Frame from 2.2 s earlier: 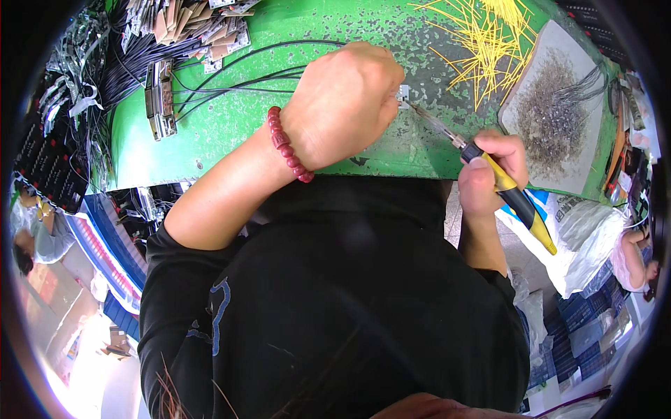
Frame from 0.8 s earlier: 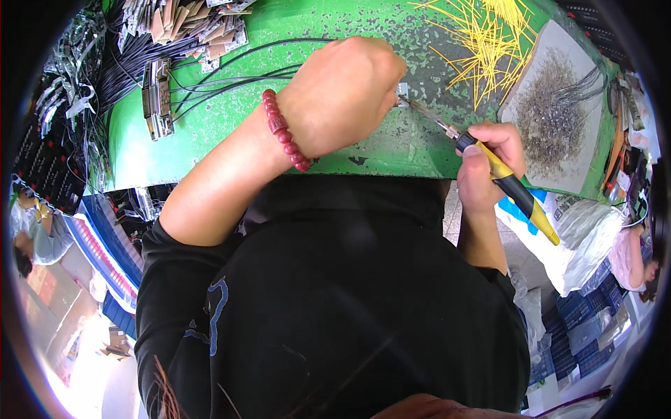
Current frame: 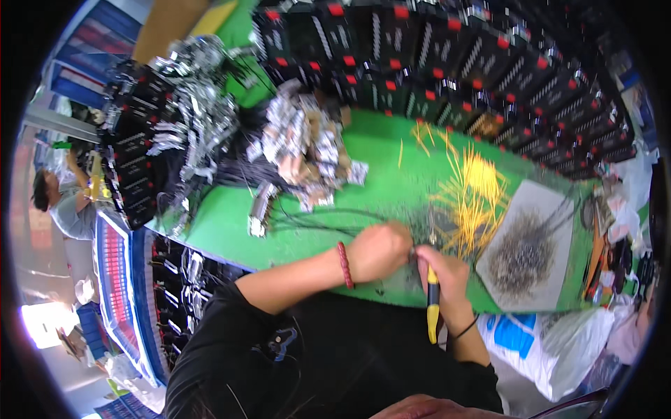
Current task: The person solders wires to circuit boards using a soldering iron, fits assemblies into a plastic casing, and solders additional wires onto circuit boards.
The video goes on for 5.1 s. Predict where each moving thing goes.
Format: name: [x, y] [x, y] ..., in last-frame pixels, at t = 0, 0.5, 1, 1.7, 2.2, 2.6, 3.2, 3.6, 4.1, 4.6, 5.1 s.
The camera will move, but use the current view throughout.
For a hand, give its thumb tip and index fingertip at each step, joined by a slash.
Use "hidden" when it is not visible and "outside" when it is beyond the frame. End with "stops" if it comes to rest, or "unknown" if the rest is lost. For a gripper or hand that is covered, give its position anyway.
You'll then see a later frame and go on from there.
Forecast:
yellow and black soldering iron: [433, 283] [438, 273] [445, 270] [530, 284] [515, 233] [491, 224] [478, 183] [459, 260] stops
black plastic casing: hidden hidden [137, 71] [251, 61] [459, 211] [451, 204] [397, 184] [389, 190] stops
left hand: [403, 257]/[399, 254] [252, 6]/[241, 4] [161, 70]/[165, 62] [195, 215]/[195, 209] [344, 253]/[349, 254] [410, 197]/[429, 171] [416, 238]/[416, 234] [417, 245]/[415, 241] [415, 245]/[413, 242] [412, 235]/[412, 234] [415, 238]/[411, 237]
right hand: [421, 264]/[419, 250] [419, 247]/[422, 239] [430, 244]/[431, 234] [526, 253]/[546, 235] [504, 220]/[497, 214] [488, 209]/[481, 198] [469, 164]/[460, 154] [431, 245]/[452, 227] [434, 247]/[454, 235] [434, 254]/[445, 243] [435, 250]/[447, 238]

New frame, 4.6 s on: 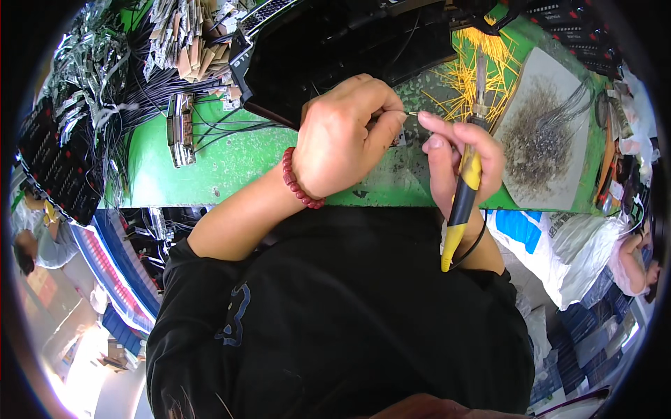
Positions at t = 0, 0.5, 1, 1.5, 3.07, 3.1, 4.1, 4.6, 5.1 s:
yellow and black soldering iron: [472, 157] [470, 153] [476, 153] [468, 146] [427, 145] [428, 145] [564, 197] [563, 190] [480, 189]
left hand: [391, 113]/[391, 111] [398, 116]/[391, 115] [394, 121]/[392, 119] [399, 123]/[397, 121] [384, 125]/[382, 124] stops
right hand: [429, 138]/[446, 121] [431, 133]/[449, 115] [435, 127]/[460, 102] [421, 127]/[448, 103] [403, 140]/[406, 112] [403, 140]/[406, 112] [560, 175]/[563, 165] [563, 173]/[565, 164] [466, 177]/[470, 161]

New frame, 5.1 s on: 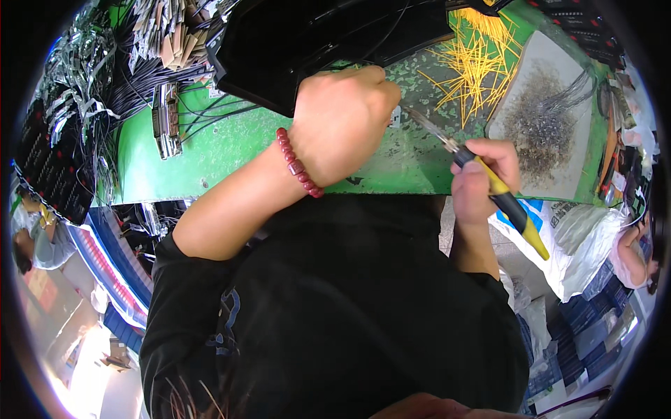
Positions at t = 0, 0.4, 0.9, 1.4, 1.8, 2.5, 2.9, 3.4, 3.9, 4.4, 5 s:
yellow and black soldering iron: [482, 175] [476, 174] [480, 175] [479, 173] [477, 171] [479, 173] [476, 175] [483, 157] [444, 141] [455, 133] [438, 141]
small white circuit board with several wires: [394, 117] [395, 119] [394, 119] [396, 119] [397, 119] [395, 119] [393, 119] [394, 118] [394, 115] [400, 112] [398, 103]
left hand: [381, 105]/[376, 107] [383, 104]/[375, 107] [383, 103]/[376, 106] [381, 104]/[377, 110] [382, 104]/[376, 107] [385, 104]/[378, 105] [384, 104]/[378, 105] [383, 104]/[377, 105] [383, 109]/[374, 108] [386, 110]/[383, 105] [380, 95]/[395, 68]
right hand: [468, 162]/[471, 145] [458, 161]/[465, 149] [466, 161]/[471, 150] [467, 162]/[471, 148] [462, 157]/[466, 145] [469, 158]/[471, 146] [463, 161]/[466, 150] [462, 143]/[479, 109] [408, 121]/[424, 95] [419, 109]/[433, 84] [415, 122]/[418, 112]

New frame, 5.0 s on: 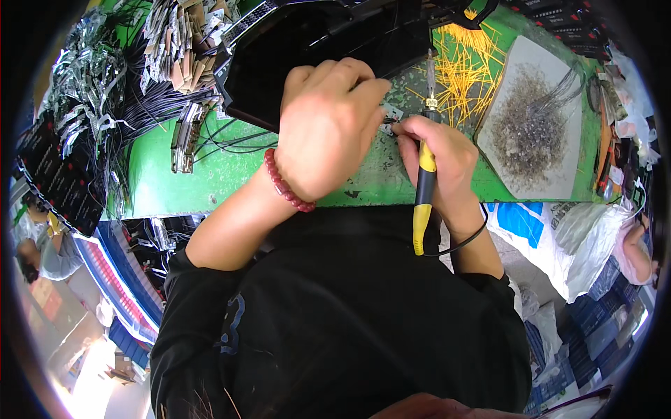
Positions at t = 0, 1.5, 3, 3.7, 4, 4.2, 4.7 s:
yellow and black soldering iron: [428, 152] [426, 152] [469, 164] [482, 172] [476, 189] [471, 188] [471, 189]
left hand: [371, 113]/[382, 87] [377, 100]/[405, 90] [406, 164]/[406, 156] [378, 123]/[379, 122] stops
right hand: [407, 136]/[407, 127] [404, 138]/[405, 128] [410, 171]/[439, 145] [490, 177]/[462, 124] [461, 176]/[466, 159] [452, 177]/[461, 163] [447, 178]/[460, 164]

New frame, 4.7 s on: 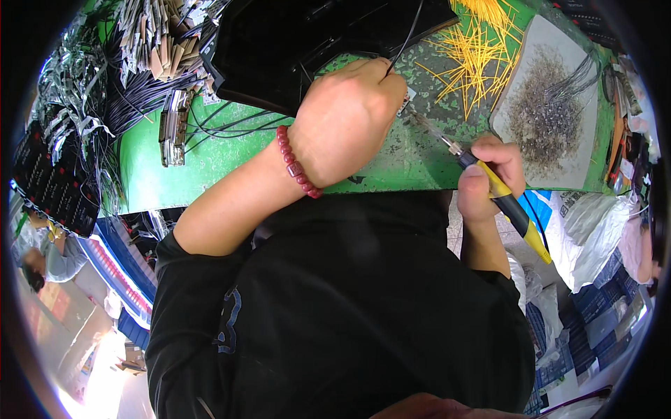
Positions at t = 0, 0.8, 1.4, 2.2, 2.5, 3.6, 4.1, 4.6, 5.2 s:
yellow and black soldering iron: [486, 177] [482, 177] [488, 152] [504, 155] [604, 174] [516, 230] [546, 175] [471, 131] [473, 141]
black plastic casing: [325, 34] [325, 34] [325, 34] [325, 34] [449, 58] [470, 70] [141, 174] [218, 298] [240, 309]
small white circuit board with several wires: [407, 98] [408, 98] [408, 96] [413, 107] [565, 100] hidden hidden hidden hidden
chrome plastic piece with black wires: [174, 128] [174, 128] [174, 128] [173, 127] [174, 143] outside [242, 183] [188, 288] hidden
left hand: [388, 100]/[387, 98] [388, 101]/[389, 98] [388, 102]/[388, 98] [347, 101]/[384, 49] [290, 105]/[327, 70] [480, 85]/[459, 67] [109, 252]/[105, 249] [214, 319]/[202, 311] [217, 307]/[205, 307]
right hand: [462, 164]/[475, 149] [458, 163]/[470, 149] [458, 141]/[484, 103] [414, 109]/[492, 73] [558, 107]/[617, 106] [509, 191]/[520, 171] [533, 130]/[557, 94] [433, 93]/[445, 63] [432, 112]/[454, 83]

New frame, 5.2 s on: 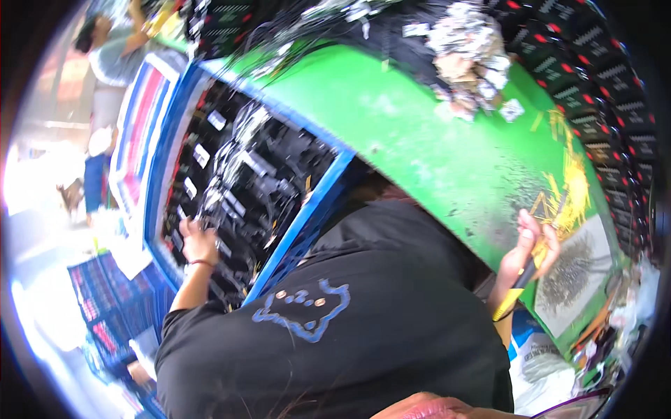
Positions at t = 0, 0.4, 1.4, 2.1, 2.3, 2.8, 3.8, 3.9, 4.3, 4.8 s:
yellow and black soldering iron: [536, 259] [533, 255] [529, 245] [547, 267] [517, 244] [562, 293] [556, 324] [556, 324] [551, 310] [521, 268]
small white circuit board with black wire: [415, 30] [415, 30] [415, 32] [536, 234] [509, 212] [507, 208] [504, 199] stops
short yellow wire: hidden hidden hidden hidden hidden [542, 208] [517, 175] [515, 177] [488, 199] [490, 199]
left hand: [211, 231]/[201, 221] [450, 91]/[456, 88] [401, 35]/[413, 23] [488, 204]/[496, 197] [428, 137]/[439, 135] [522, 208]/[529, 204] [509, 169]/[515, 168] [506, 171]/[513, 170] [480, 194]/[485, 191] [483, 193]/[487, 192]
right hand: [528, 231]/[547, 224] [522, 232]/[538, 226] [518, 224]/[530, 215] [531, 234]/[551, 233] [510, 214]/[523, 204] [564, 290]/[572, 268] [560, 308]/[565, 307] [561, 309]/[565, 308] [549, 298]/[554, 295] [511, 255]/[520, 251]

